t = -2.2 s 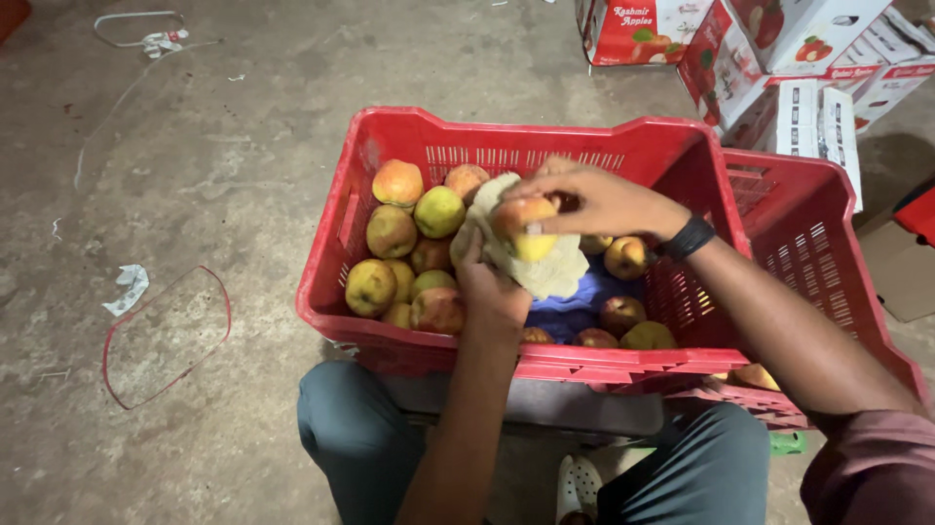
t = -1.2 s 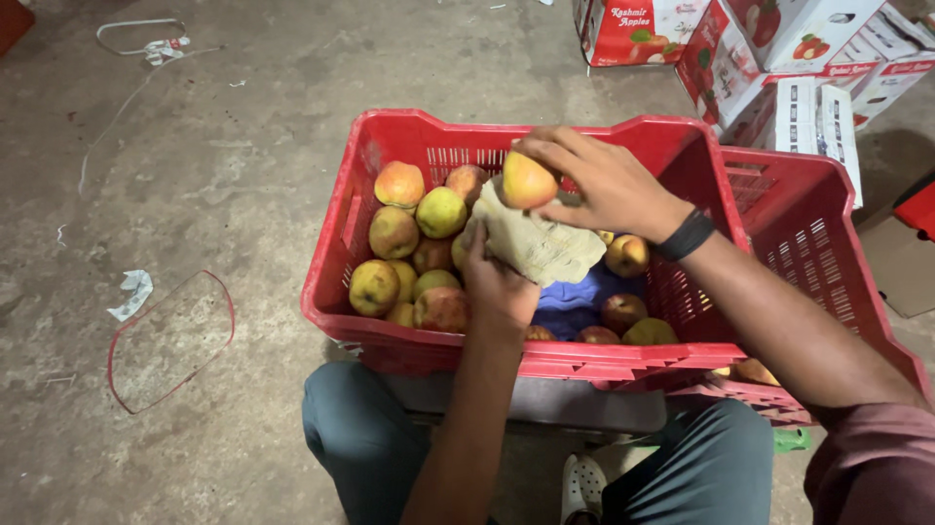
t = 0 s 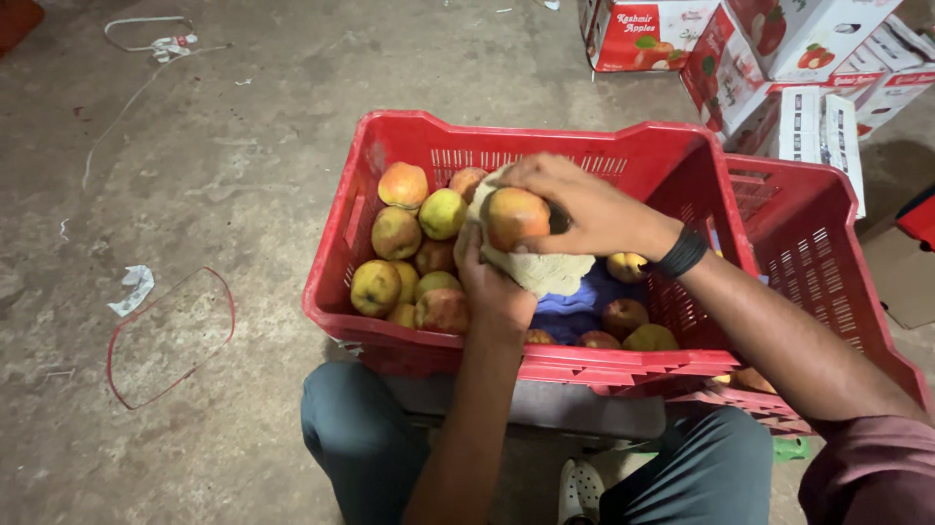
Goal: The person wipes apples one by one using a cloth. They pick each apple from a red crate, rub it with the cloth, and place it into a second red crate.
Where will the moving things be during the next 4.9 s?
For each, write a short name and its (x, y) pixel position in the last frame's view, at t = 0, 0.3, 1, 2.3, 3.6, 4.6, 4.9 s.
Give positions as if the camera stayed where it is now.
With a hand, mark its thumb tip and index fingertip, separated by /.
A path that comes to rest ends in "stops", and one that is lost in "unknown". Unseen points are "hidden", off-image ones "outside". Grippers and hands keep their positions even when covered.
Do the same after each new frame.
cream wiping cloth: (538, 262) (533, 246) (538, 249) (523, 255) (519, 240) (520, 248) (519, 229)
red-yellow apple: (516, 219) (518, 192) (520, 195) (533, 220) (530, 203) (536, 217) (542, 185)
right hand: (524, 254)/(499, 187) (529, 227)/(506, 160) (527, 238)/(499, 185) (543, 251)/(505, 194) (532, 241)/(505, 175) (540, 225)/(515, 191) (546, 189)/(533, 154)

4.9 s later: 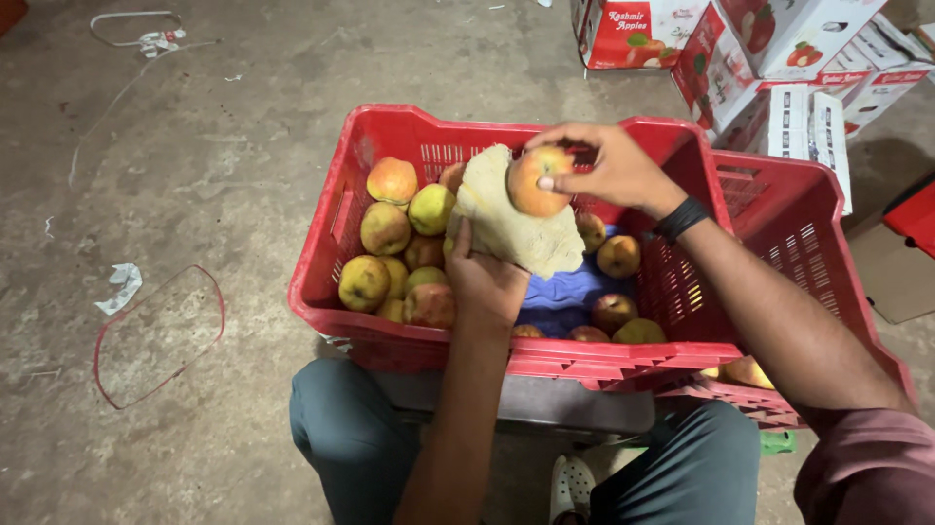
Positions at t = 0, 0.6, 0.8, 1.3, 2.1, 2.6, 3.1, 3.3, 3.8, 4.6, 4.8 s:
cream wiping cloth: (517, 226) (527, 229) (532, 253) (528, 244) (528, 237) (525, 237) (505, 219) (538, 245) (539, 250) (537, 250) (526, 262)
red-yellow apple: (541, 181) (531, 171) (528, 210) (527, 195) (528, 178) (519, 181) (531, 231) (531, 191) (525, 202) (533, 192) (535, 234)
left hand: (462, 219)/(486, 192) (466, 217)/(487, 184) (470, 225)/(490, 193) (465, 218)/(485, 185) (468, 215)/(494, 187) (464, 214)/(490, 183) (470, 218)/(497, 186) (472, 214)/(498, 184) (473, 215)/(501, 183) (481, 218)/(504, 186) (484, 224)/(511, 198)
right hand: (545, 185)/(531, 149) (534, 207)/(526, 133) (542, 216)/(524, 161) (533, 233)/(507, 162) (525, 215)/(519, 127) (523, 223)/(512, 143) (538, 265)/(496, 209) (528, 231)/(508, 144) (527, 232)/(510, 178) (533, 240)/(514, 154) (545, 259)/(509, 208)

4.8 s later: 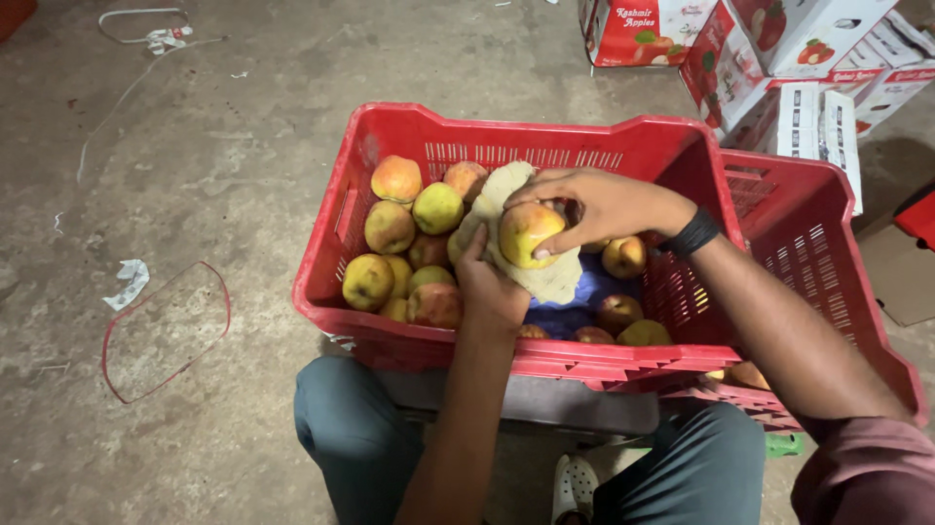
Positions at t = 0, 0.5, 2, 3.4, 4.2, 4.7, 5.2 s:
cream wiping cloth: (523, 262) (535, 270) (505, 251) (521, 261) (499, 264) (498, 268) (503, 274)
red-yellow apple: hidden hidden (586, 231) (502, 220) (520, 244) (517, 257) (522, 254)
left hand: (481, 225)/(508, 199) (477, 224)/(507, 198) (463, 243)/(484, 220) (454, 236)/(494, 211) (447, 249)/(478, 214) (451, 244)/(489, 215) (460, 245)/(499, 219)
right hand: (541, 260)/(504, 209) (530, 261)/(496, 187) (771, 310)/(778, 295) (539, 234)/(509, 178) (528, 242)/(508, 207) (519, 235)/(544, 259) (525, 269)/(517, 235)

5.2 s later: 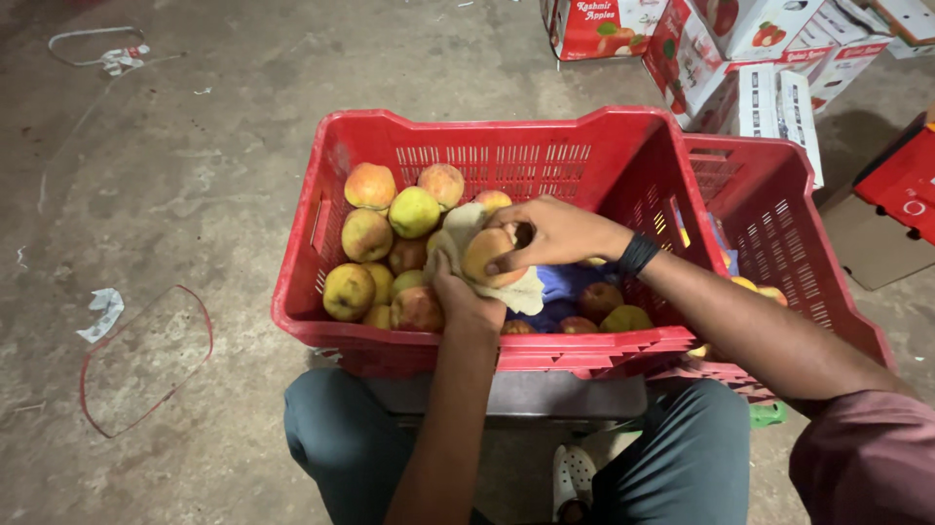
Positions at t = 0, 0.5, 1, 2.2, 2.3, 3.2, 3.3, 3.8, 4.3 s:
cream wiping cloth: (479, 277) (482, 258) (480, 266) (488, 269) (483, 270) (478, 277) (482, 258) (476, 270) (488, 267)
red-yellow apple: (494, 257) (487, 220) (480, 234) (477, 237) (482, 239) (481, 256) (478, 262) (478, 238) (480, 228)
left hand: (434, 250)/(472, 222) (431, 247)/(458, 216) (422, 255)/(449, 217) (428, 243)/(454, 211) (429, 249)/(451, 218) (425, 244)/(458, 214) (426, 244)/(459, 214) (427, 250)/(450, 223) (430, 244)/(457, 213)
right hand: (498, 271)/(488, 238) (493, 252)/(478, 192) (491, 252)/(476, 191) (486, 245)/(468, 202) (487, 266)/(464, 210) (490, 269)/(460, 225) (486, 260)/(453, 226) (493, 271)/(464, 213) (496, 258)/(469, 197)

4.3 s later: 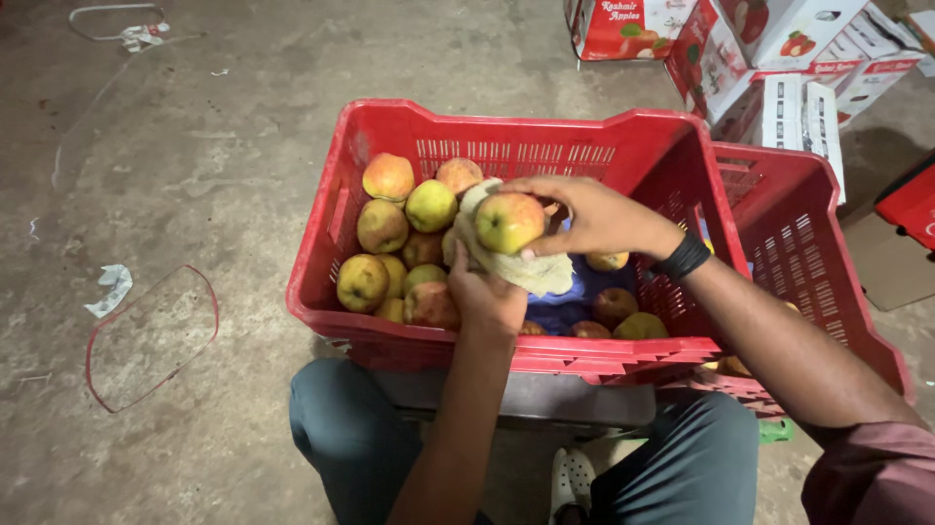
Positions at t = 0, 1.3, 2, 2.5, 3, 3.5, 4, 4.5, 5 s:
cream wiping cloth: (511, 262) (524, 254) (512, 263) (505, 258) (478, 214) (471, 209) (479, 243) (502, 263) (489, 209)
red-yellow apple: (510, 223) (506, 206) (523, 237) (521, 226) (508, 251) (501, 248) (508, 233) (513, 225) (509, 260)
right hand: (526, 254)/(500, 191) (518, 249)/(500, 178) (519, 258)/(504, 207) (519, 255)/(498, 199) (523, 251)/(498, 217) (513, 264)/(492, 214) (509, 264)/(489, 198) (510, 230)/(503, 179) (512, 237)/(502, 240)

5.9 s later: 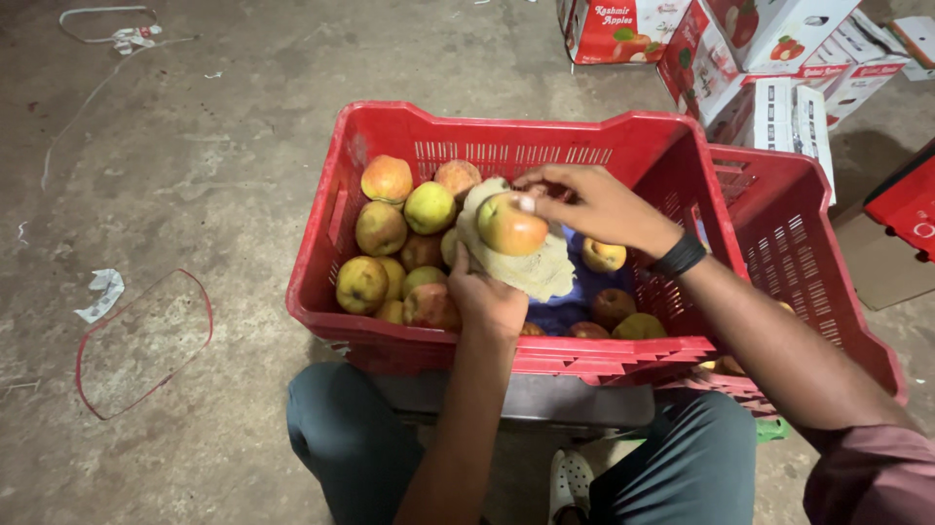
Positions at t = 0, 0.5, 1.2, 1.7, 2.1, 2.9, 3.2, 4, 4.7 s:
cream wiping cloth: (517, 262) (517, 271) (507, 265) (488, 262) (499, 260) (500, 253) (490, 218) (490, 253) (502, 259)
red-yellow apple: (511, 223) (513, 237) (511, 229) (510, 259) (508, 221) (507, 213) (511, 253) (510, 243) (504, 218)
left hand: (456, 241)/(485, 209) (461, 239)/(490, 213) (464, 245)/(489, 214) (457, 239)/(489, 209) (451, 247)/(473, 217) (449, 243)/(468, 210) stops
right hand: (525, 211)/(519, 189) (510, 257)/(506, 220) (516, 262)/(508, 192) (526, 289)/(503, 227) (513, 256)/(496, 192) (522, 246)/(507, 178) (523, 268)/(514, 234) (523, 274)/(506, 213) (515, 248)/(504, 186)

